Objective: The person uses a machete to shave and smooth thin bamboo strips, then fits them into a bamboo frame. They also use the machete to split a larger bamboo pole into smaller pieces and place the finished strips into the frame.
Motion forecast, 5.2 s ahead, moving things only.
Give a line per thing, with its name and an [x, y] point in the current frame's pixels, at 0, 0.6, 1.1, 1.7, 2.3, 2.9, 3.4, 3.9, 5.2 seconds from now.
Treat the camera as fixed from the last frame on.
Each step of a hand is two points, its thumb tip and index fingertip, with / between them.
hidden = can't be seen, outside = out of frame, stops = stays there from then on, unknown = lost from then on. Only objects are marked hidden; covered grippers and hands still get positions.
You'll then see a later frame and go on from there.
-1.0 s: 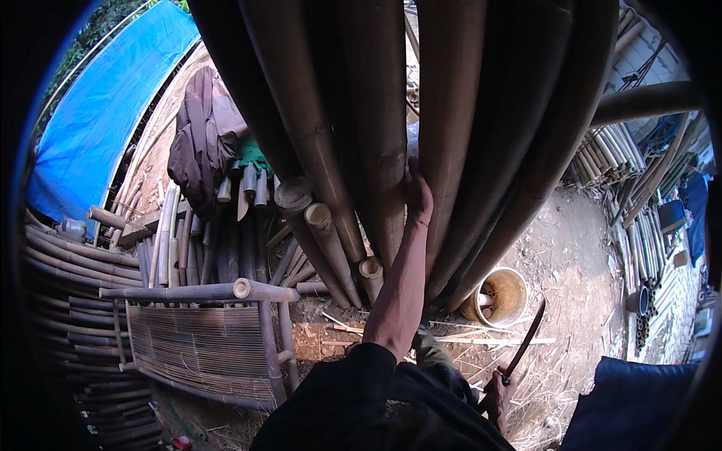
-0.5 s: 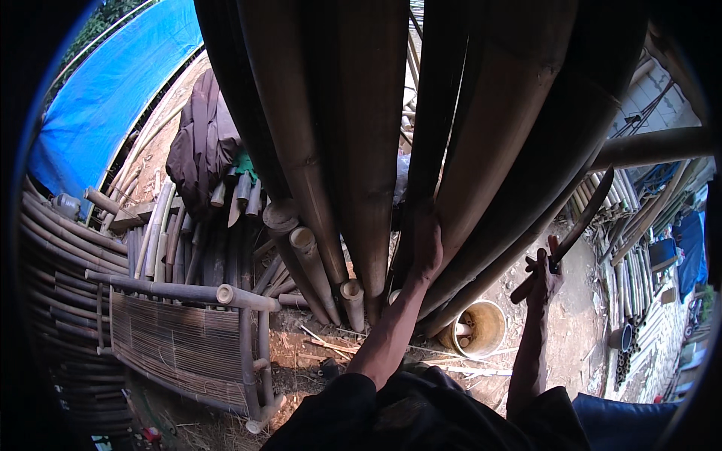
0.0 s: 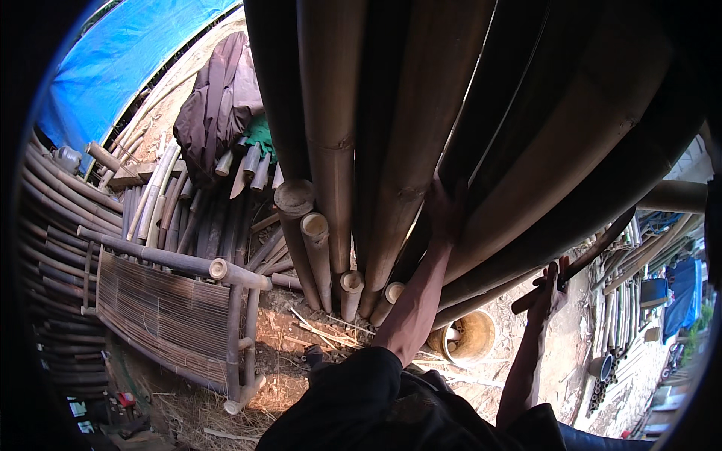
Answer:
machete with wooden handle: [581, 262] [581, 268] [584, 272] [576, 263] [545, 301] [500, 340] [370, 363] [262, 361] hidden
thick brown bamboo pole: [553, 169] [560, 212] [562, 199] [495, 136] [469, 161] [474, 176] [456, 213] hidden hidden
long dark bamboo pole: [487, 107] [517, 141] [532, 139] [564, 148] [564, 148] hidden hidden hidden hidden
left hand: [459, 180]/[434, 167] [451, 180]/[444, 179] [470, 180]/[466, 172] [450, 152]/[459, 161] [494, 234]/[467, 168] [445, 275]/[430, 250] [281, 438]/[278, 435] outside outside
right hand: [553, 265]/[563, 258] [561, 265]/[565, 262] [564, 272]/[567, 268] [552, 263]/[556, 256] [525, 305]/[527, 299] [493, 337]/[487, 340] [421, 382]/[427, 387] [280, 379]/[285, 373] [208, 412]/[207, 405]

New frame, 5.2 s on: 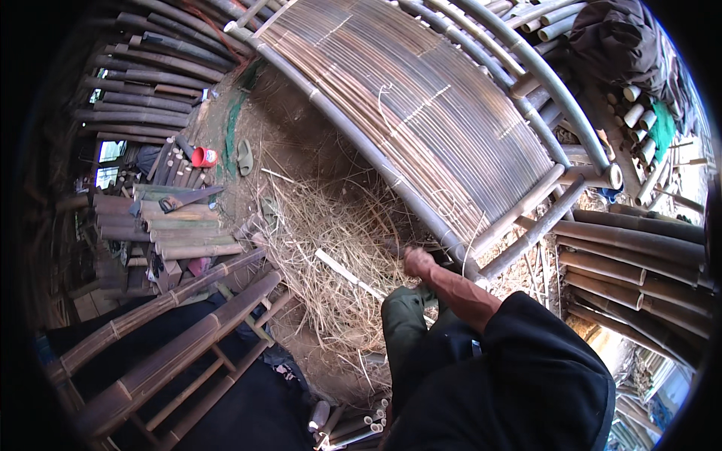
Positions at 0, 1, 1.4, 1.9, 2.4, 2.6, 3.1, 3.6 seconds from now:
machete with wooden handle: hidden [488, 243] [504, 221] [507, 170] stops
curled thin bamboo shaving: [384, 110] [384, 110] [384, 110] [384, 110] [335, 150] hidden hidden hidden
left hand: [401, 393]/[395, 393] [425, 221]/[436, 198] [415, 212]/[417, 210] [315, 260]/[313, 259] [345, 214]/[337, 208] [346, 243]/[342, 241] [366, 299]/[353, 310] [349, 272]/[340, 285]
right hand: [406, 262]/[406, 249] [465, 272]/[477, 269] [485, 245]/[496, 244] [495, 203]/[513, 195] [343, 273]/[349, 268] [384, 230]/[387, 228] [361, 116]/[370, 111] [307, 214]/[297, 205]

